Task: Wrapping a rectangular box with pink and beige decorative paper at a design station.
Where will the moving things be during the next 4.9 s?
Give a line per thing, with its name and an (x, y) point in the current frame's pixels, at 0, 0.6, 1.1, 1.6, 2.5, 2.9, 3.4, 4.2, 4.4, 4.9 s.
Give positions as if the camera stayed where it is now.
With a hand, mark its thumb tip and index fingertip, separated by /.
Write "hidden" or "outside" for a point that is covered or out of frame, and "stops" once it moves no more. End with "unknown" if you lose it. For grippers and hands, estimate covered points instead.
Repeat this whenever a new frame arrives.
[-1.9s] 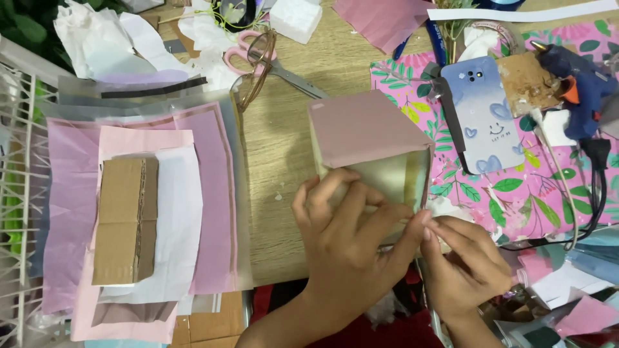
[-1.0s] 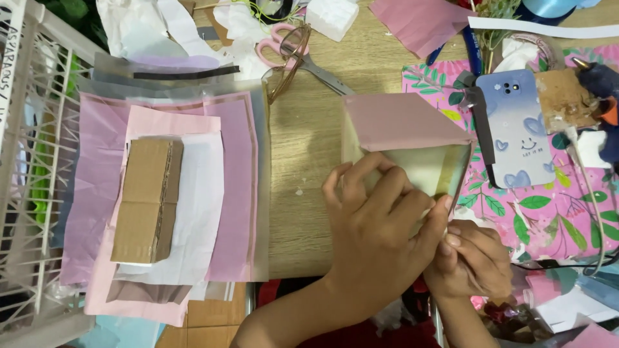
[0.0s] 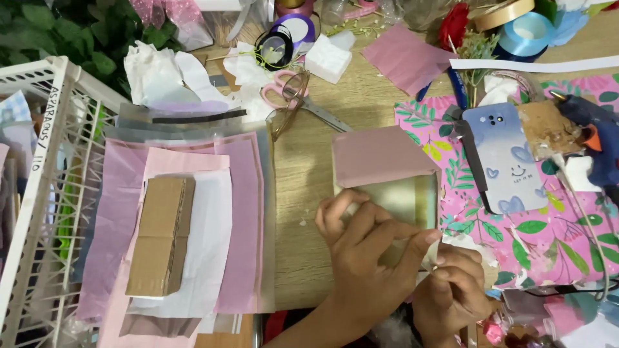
box wrapped in pink and beige paper: (385, 181) (351, 175) (401, 200) (402, 200) (385, 203) (384, 203) (384, 200) (387, 196) stops
left hand: (436, 229)/(419, 239) (370, 197)/(361, 214) (450, 262)/(425, 270) (450, 261)/(428, 272) (377, 291)/(376, 285) (344, 281)/(353, 274) (343, 281)/(352, 266) (383, 272)/(359, 281) (372, 274)/(367, 276) (369, 274)/(359, 282)
right hand: (443, 273)/(435, 275) (467, 345)/(445, 305) (439, 294)/(435, 275) (454, 302)/(450, 254) (427, 253)/(441, 225) (364, 310)/(392, 257) (377, 273)/(391, 249) (386, 271)/(390, 280) (382, 273)/(396, 276) (387, 259)/(392, 269)

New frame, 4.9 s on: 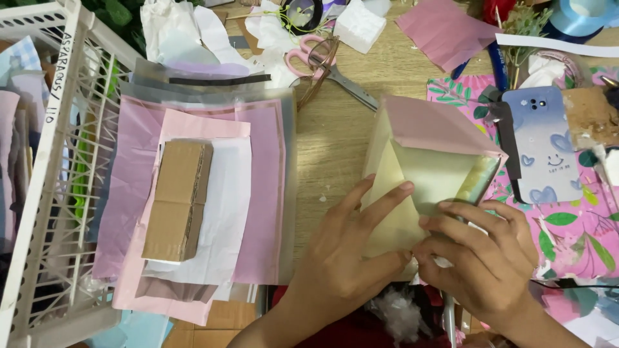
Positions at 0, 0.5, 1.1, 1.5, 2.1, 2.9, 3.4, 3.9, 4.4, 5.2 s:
box wrapped in pink and beige paper: (429, 166) (431, 165) (429, 167) (431, 166) (431, 171) (438, 164) (437, 162) (428, 171) (429, 177) (413, 191)
left hand: (410, 250)/(396, 257) (396, 249)/(370, 263) (396, 247)/(385, 257) (402, 253)/(390, 260) (405, 258)/(387, 260) (462, 222)/(445, 231) (451, 218)/(434, 225) (468, 247)/(441, 242) (465, 250)/(438, 243) (339, 249)/(348, 249)
right hand: (421, 237)/(426, 247) (409, 249)/(413, 242) (412, 236)/(417, 242) (423, 244)/(424, 242) (475, 246)/(468, 248) (471, 250)/(462, 266) (544, 283)/(540, 292) (476, 245)/(488, 250) (456, 280)/(450, 267) (422, 271)/(429, 272)

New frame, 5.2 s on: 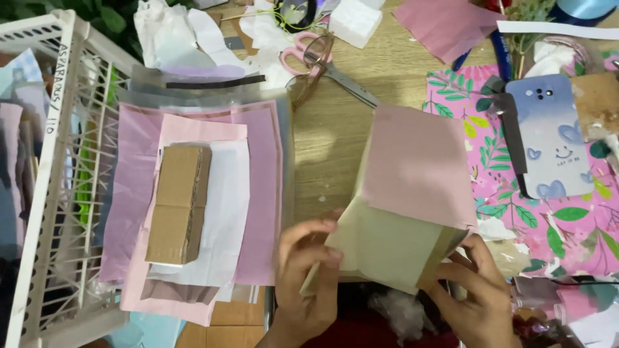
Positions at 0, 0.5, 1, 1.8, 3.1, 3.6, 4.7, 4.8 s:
box wrapped in pink and beige paper: (408, 193) (367, 182) (390, 194) (364, 187) (386, 182) stops
left hand: (330, 256)/(339, 256) (281, 231)/(289, 218) (337, 261)/(338, 250) (314, 245)/(314, 259) (363, 264)/(343, 220) (351, 268)/(342, 219) (358, 275)/(337, 220) (346, 272)/(331, 224)
right hand: (421, 274)/(428, 275) (418, 336)/(403, 307) (398, 257)/(430, 224) (386, 253)/(392, 250) (350, 249)/(349, 235) (359, 235)/(351, 228) (408, 211)/(400, 209) (409, 216)/(400, 215)

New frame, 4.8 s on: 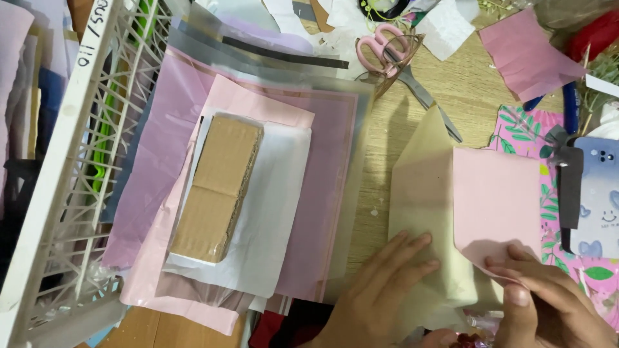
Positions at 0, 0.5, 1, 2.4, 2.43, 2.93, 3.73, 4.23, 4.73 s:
box wrapped in pink and beige paper: (469, 217) (476, 223) (469, 227) (455, 225) (455, 225) (455, 225) (473, 225) (441, 242) (412, 267)
left hand: (456, 329)/(434, 265) (464, 285)/(464, 287) (414, 275)/(409, 280) (521, 330)/(516, 338) (511, 327)/(506, 333) (482, 305)/(462, 289) (464, 318)/(438, 232) (435, 323)/(438, 291) (495, 341)/(455, 231)
right hand: (519, 272)/(498, 265) (489, 312)/(483, 282) (458, 278)/(475, 278) (566, 347)/(555, 334) outside/(547, 329) (493, 310)/(479, 295) (463, 305)/(480, 259) (512, 287)/(507, 265) (469, 291)/(475, 272)

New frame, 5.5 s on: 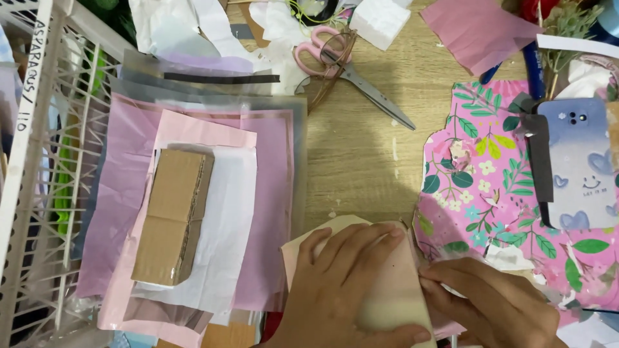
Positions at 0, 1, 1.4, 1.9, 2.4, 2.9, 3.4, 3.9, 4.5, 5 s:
left hand: (427, 330)/(398, 233) (430, 325)/(405, 238) (438, 318)/(411, 236) (442, 313)/(414, 233) (443, 317)/(417, 235) (443, 318)/(417, 238) (441, 319)/(419, 236) (436, 316)/(414, 235) (433, 337)/(425, 247) (438, 332)/(425, 249)
right hand: (446, 312)/(425, 287) (452, 313)/(430, 271) (431, 270)/(436, 264) (436, 260)/(432, 255) (440, 279)/(438, 259) (436, 265)/(433, 266) (458, 292)/(442, 268) (437, 263)/(437, 264) (443, 288)/(447, 293) (445, 280)/(450, 295)

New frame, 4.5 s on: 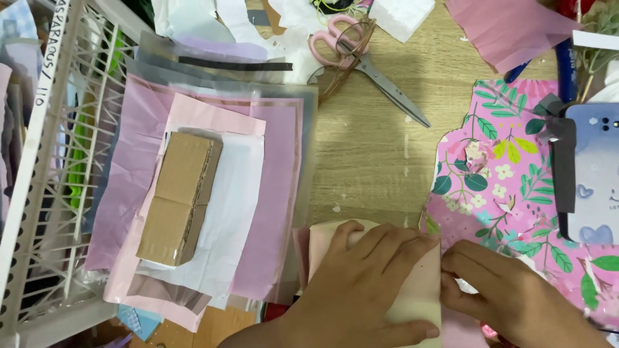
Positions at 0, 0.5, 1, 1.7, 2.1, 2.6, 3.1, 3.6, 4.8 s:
box wrapped in pink and beige paper: (389, 285) (391, 282) (391, 287) (387, 280) (390, 282) (386, 285) (385, 282) (376, 276) (390, 287)
left hand: (433, 329)/(433, 240) (439, 325)/(433, 242) (440, 326)/(432, 245) (439, 322)/(431, 241) (443, 317)/(433, 240) (440, 320)/(431, 242) (444, 323)/(431, 238) (444, 318)/(423, 233) (440, 319)/(429, 246)
right hand: (448, 283)/(452, 289) (451, 276)/(455, 292) (453, 264)/(449, 275) (438, 276)/(446, 269) (447, 268)/(445, 264) (439, 279)/(442, 265) (439, 267)/(439, 260) (439, 263)/(431, 252) (434, 275)/(436, 278)

